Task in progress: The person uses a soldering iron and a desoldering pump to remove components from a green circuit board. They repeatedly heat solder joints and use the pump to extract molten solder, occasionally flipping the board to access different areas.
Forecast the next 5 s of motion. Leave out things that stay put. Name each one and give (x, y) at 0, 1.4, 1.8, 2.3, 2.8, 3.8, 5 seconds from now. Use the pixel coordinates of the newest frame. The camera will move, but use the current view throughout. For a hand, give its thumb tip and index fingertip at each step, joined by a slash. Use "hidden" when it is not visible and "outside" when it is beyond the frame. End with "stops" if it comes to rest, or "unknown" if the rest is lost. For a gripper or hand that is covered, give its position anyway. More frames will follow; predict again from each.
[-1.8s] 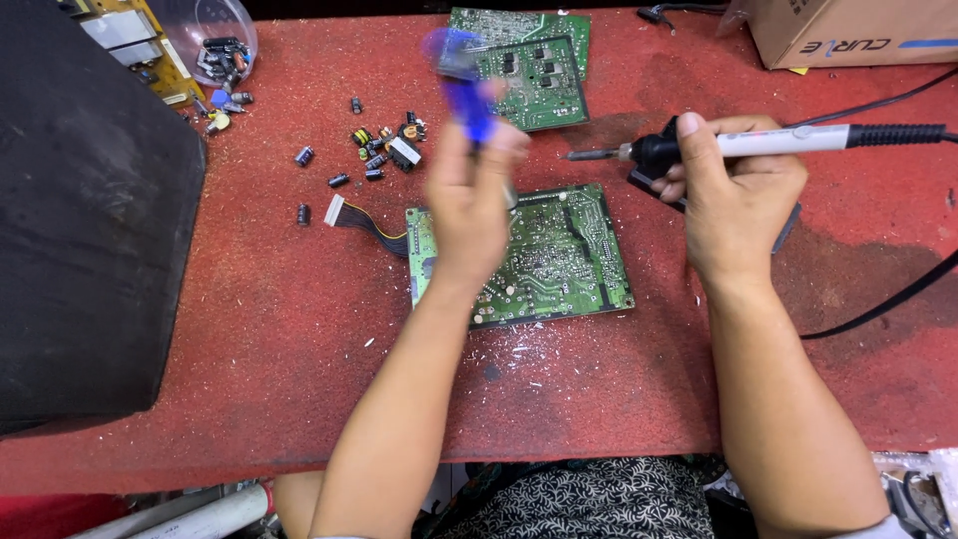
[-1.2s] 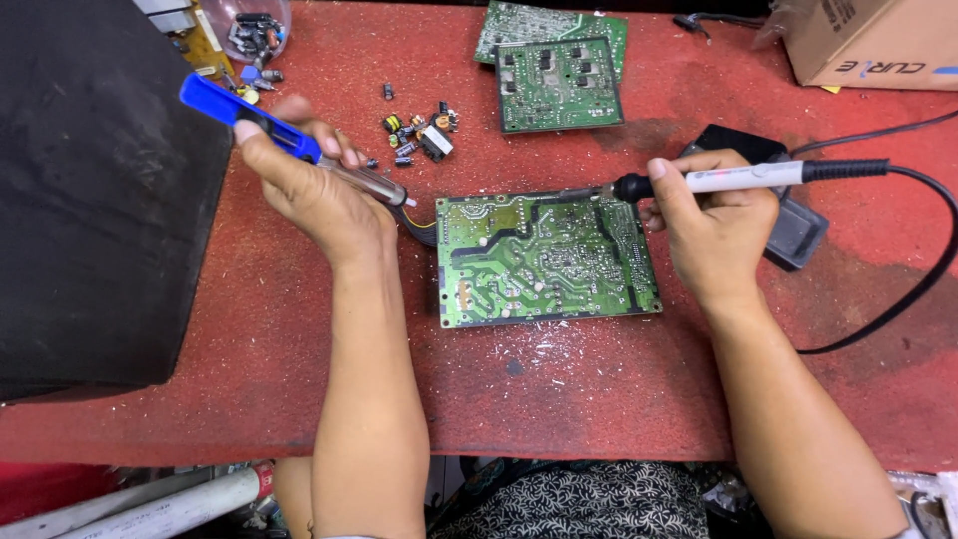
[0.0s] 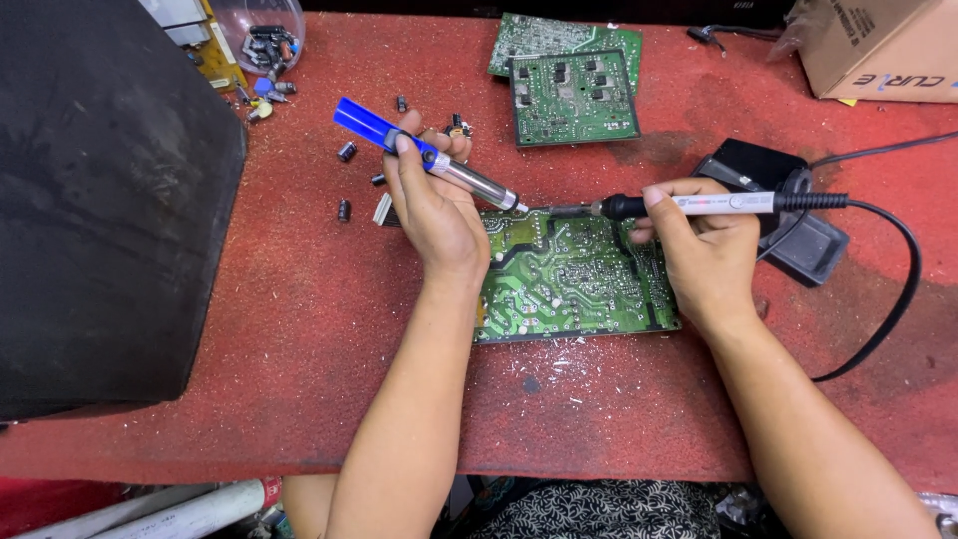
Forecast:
blue and silver desoldering pump: (434, 159) (272, 181) (288, 176) (287, 175) (320, 147) (335, 151) (443, 137)
white and black soldering iron: (686, 205) (641, 164) (651, 141) (622, 308) (652, 159) (656, 264) (686, 196)
large green circuit board with cable connector: (569, 271) (548, 206) (547, 192) (557, 241) (544, 188) (562, 249) (578, 261)
left hand: (397, 146)/(411, 119) (226, 177)/(224, 160) (246, 177)/(248, 147) (243, 166)/(243, 148) (281, 133)/(293, 105) (287, 140)/(300, 107) (437, 129)/(441, 107)
right hand: (648, 189)/(648, 191) (593, 165)/(592, 144) (591, 146)/(602, 121) (579, 289)/(576, 281) (581, 173)/(612, 127) (613, 264)/(612, 235) (664, 195)/(671, 153)

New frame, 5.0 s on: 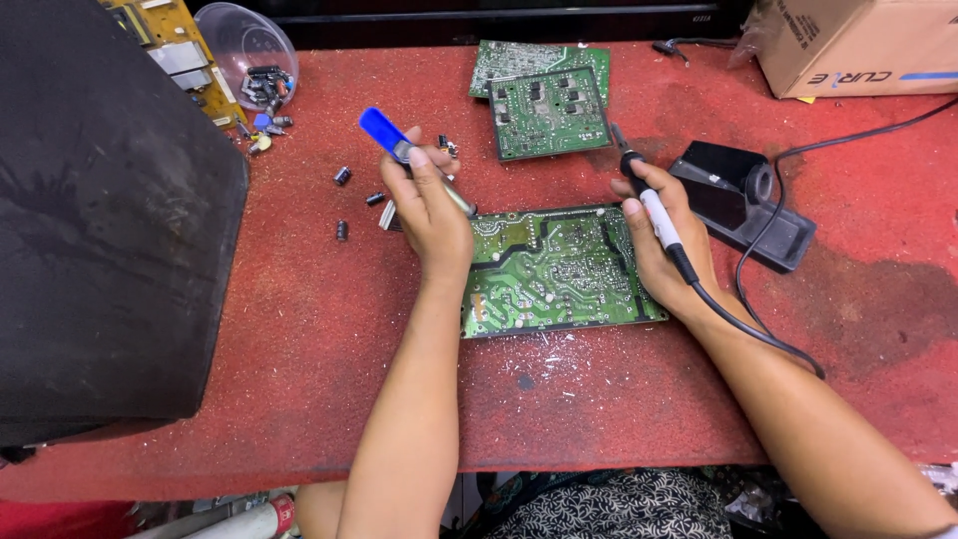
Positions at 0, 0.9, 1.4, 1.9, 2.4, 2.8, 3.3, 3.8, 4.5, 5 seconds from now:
blue and silver desoldering pump: (421, 163) (405, 195) (418, 195) (421, 195) (428, 193) (430, 193) (438, 191) (449, 185) (367, 175) (339, 200)
white and black soldering iron: (651, 202) (670, 221) (655, 225) (658, 225) (656, 238) (654, 241) (655, 241) (668, 230) (664, 228) (658, 234)
large green circuit board with cable connector: (554, 269) (547, 288) stops
left hand: (414, 156)/(417, 136) (368, 179)/(381, 164) (385, 178)/(400, 161) (388, 175)/(402, 159) (395, 176)/(410, 157) (396, 175)/(411, 155) (410, 175)/(425, 154) (425, 173)/(442, 149) (345, 159)/(339, 131) (266, 181)/(289, 152)
right hand: (631, 202)/(634, 164) (637, 209)/(637, 209) (622, 216)/(620, 215) (625, 216)/(622, 217) (615, 229)/(616, 224) (611, 233)/(614, 224) (613, 233)/(616, 225) (630, 221)/(632, 218) (628, 217)/(627, 215) (620, 222)/(622, 219)

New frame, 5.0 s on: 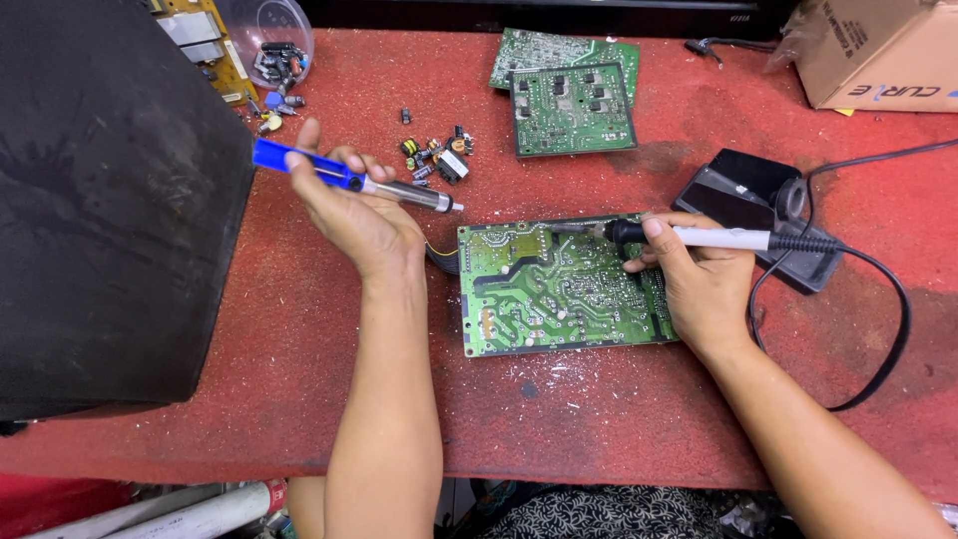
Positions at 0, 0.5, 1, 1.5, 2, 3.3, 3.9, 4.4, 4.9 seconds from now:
blue and silver desoldering pump: (361, 181) (367, 168) (420, 161) (385, 151) (429, 160) (453, 166) (457, 167) (458, 167) (466, 169)
white and black soldering iron: (686, 237) (683, 236) (684, 236) (683, 236) (682, 237) (672, 260) (667, 263) (667, 264) (680, 251)
left hand: (289, 156)/(313, 128) (326, 131)/(329, 124) (390, 138)/(438, 110) (346, 133)/(365, 102) (389, 139)/(428, 112) (421, 144)/(462, 122) (427, 144)/(468, 123) (429, 145)/(471, 123) (438, 145)/(480, 124)
right hand: (647, 222)/(649, 219) (642, 223)/(644, 216) (648, 224)/(646, 221) (648, 223)/(646, 221) (647, 226)/(645, 222) (621, 247)/(627, 232) (620, 250)/(625, 235) (622, 250)/(625, 238) (637, 237)/(640, 230)

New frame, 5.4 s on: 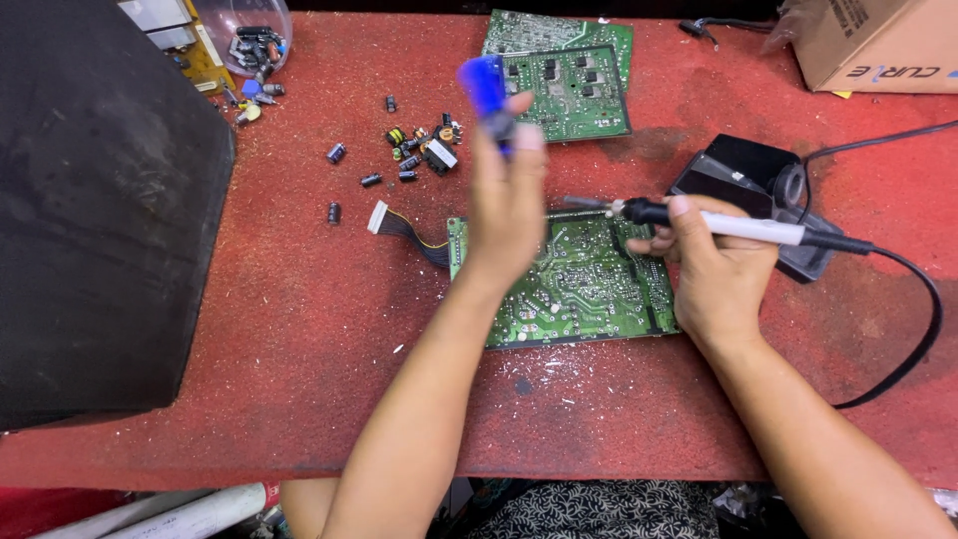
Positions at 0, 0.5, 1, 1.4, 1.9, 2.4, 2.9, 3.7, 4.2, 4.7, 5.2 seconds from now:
blue and silver desoldering pump: (501, 127) (419, 131) (334, 175) (309, 177) (342, 168) (331, 146) (333, 177) (339, 162) (405, 150) (425, 154) (439, 153)
white and black soldering iron: (711, 223) (689, 227) (674, 234) (673, 235) (677, 232) (688, 226) (684, 229) (676, 233) (668, 236) (667, 244) (668, 245)
left hand: (529, 135)/(530, 98) (424, 113)/(422, 75) (239, 163)/(334, 154) (232, 160)/(274, 141) (222, 177)/(308, 136) (294, 126)/(309, 87) (214, 214)/(364, 194) (280, 157)/(338, 117) (359, 132)/(409, 115) (383, 125)/(432, 120) (400, 126)/(448, 122)
right hand: (677, 202)/(674, 204) (651, 211)/(648, 210) (626, 221)/(630, 211) (625, 223)/(629, 211) (629, 219)/(632, 208) (651, 212)/(649, 206) (645, 218)/(644, 210) (639, 225)/(639, 217) (622, 227)/(624, 214) stops

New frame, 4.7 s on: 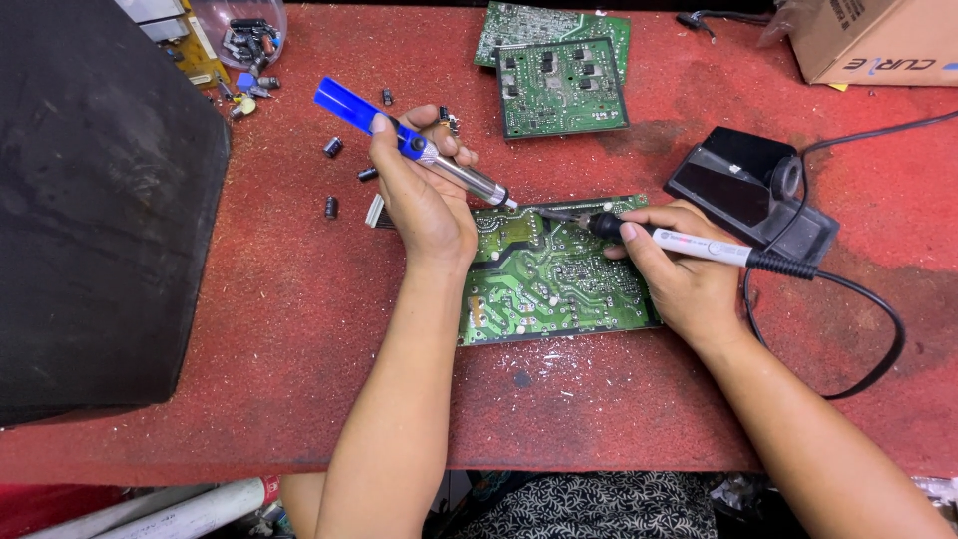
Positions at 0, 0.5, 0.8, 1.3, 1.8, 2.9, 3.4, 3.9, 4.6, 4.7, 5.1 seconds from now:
blue and silver desoldering pump: (422, 148) (437, 148) (445, 148) (458, 147) (533, 128) (286, 162) (321, 152) (345, 149) (429, 148) (439, 149) (462, 146)
white and black soldering iron: (666, 240) (668, 240) (669, 240) (675, 235) (725, 209) (671, 224) (671, 227) (670, 233) (673, 231) stops
left hand: (379, 120)/(429, 114) (396, 120)/(445, 116) (411, 122)/(457, 118) (427, 120)/(472, 116) (557, 133)/(555, 100) (223, 137)/(238, 110) (267, 133)/(306, 108) (295, 123)/(334, 106) (387, 124)/(438, 113) (399, 128)/(447, 116) (429, 124)/(477, 119)
right hand: (623, 225)/(627, 213) (623, 225)/(627, 213) (627, 226)/(628, 213) (629, 222)/(631, 212) (692, 186)/(687, 190) (627, 211)/(629, 202) (627, 212)/(627, 204) (626, 220)/(627, 209) (632, 217)/(629, 216) (634, 216)/(629, 216) (640, 214)/(637, 214)

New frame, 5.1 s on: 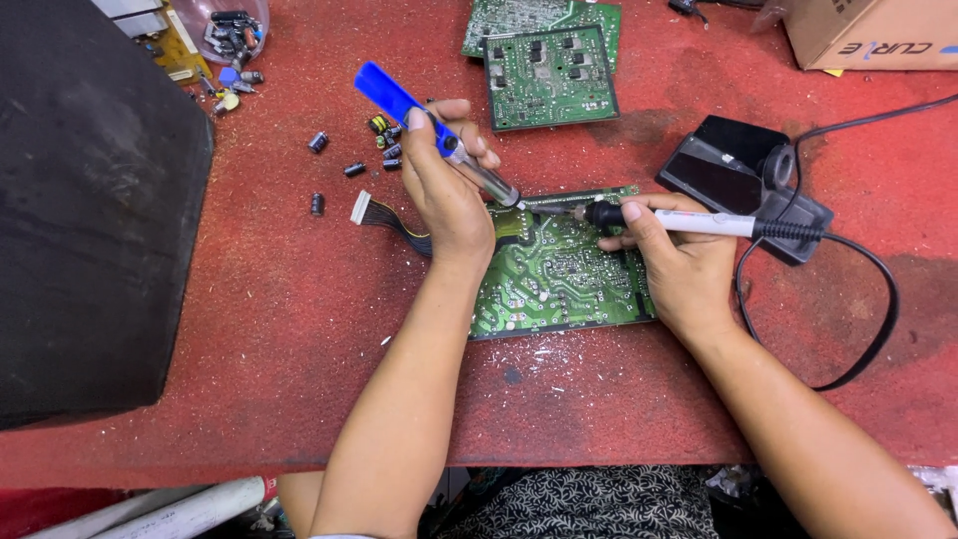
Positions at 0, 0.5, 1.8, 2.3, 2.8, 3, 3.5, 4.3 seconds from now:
blue and silver desoldering pump: (446, 141) (524, 130) (241, 160) (330, 163) (398, 165) (427, 160) (419, 140) (314, 114)
white and black soldering iron: (668, 220) (742, 189) (660, 224) (681, 210) (550, 179) (588, 177) (588, 176) (683, 168)
left hand: (411, 119)/(462, 113) (547, 136)/(540, 102) (178, 153)/(185, 101) (205, 163)/(314, 152) (260, 156)/(396, 133) (308, 152)/(461, 115) (365, 119)/(423, 92) (331, 103)/(329, 81)
right hand: (630, 207)/(627, 207) (719, 163)/(708, 169) (622, 212)/(620, 203) (647, 190)/(649, 159) (496, 199)/(503, 146) (522, 196)/(549, 148) (509, 199)/(548, 143) (669, 141)/(634, 154)

